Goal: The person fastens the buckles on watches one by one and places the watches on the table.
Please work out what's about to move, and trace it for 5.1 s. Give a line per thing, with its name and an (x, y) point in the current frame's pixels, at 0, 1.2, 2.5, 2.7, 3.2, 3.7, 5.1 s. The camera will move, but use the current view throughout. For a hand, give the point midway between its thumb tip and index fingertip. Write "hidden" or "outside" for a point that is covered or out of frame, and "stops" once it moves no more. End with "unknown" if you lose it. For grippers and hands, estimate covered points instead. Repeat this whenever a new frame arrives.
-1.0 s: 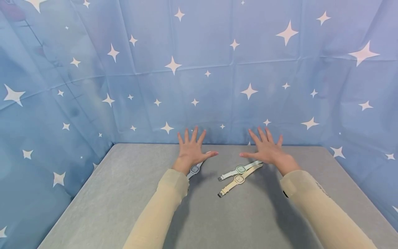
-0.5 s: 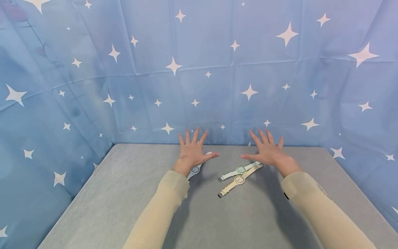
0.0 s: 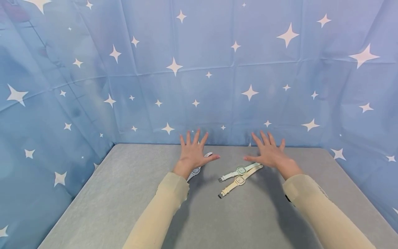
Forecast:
right hand: (253, 145) (256, 149) (257, 162) (257, 164) (257, 167) (258, 169) (258, 174)

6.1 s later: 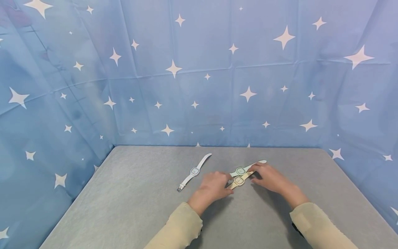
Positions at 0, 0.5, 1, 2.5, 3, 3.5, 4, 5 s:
left hand: (238, 186) (237, 189) (234, 192) (231, 190) (230, 187) (229, 184) (228, 183) (226, 181)
right hand: (255, 177) (254, 178) (255, 179) (255, 181) (254, 179) (254, 179) (254, 180) (253, 185)

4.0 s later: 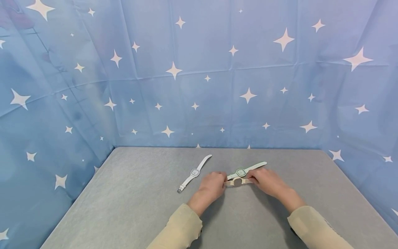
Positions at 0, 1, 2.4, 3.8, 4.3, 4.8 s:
beige digital watch: (238, 182) (234, 185) (228, 183) (231, 170) stops
left hand: (228, 184) (226, 182) (221, 176) (220, 167) (218, 162) (216, 159)
right hand: (254, 182) (253, 187) (246, 189) (246, 164) stops

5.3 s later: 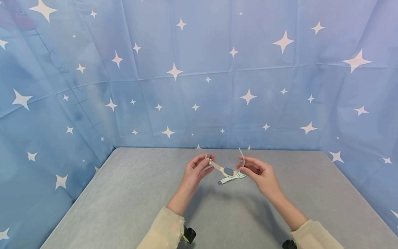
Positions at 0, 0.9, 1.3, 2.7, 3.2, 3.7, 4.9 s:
beige digital watch: (228, 172) (227, 174) (227, 175) (228, 176) (226, 177) (226, 178) (224, 181)
left hand: (215, 158) (216, 158) (216, 158) (221, 162) (223, 164) (225, 165) (230, 171)
right hand: (245, 164) (242, 167) (240, 169) (237, 172) (235, 173) stops

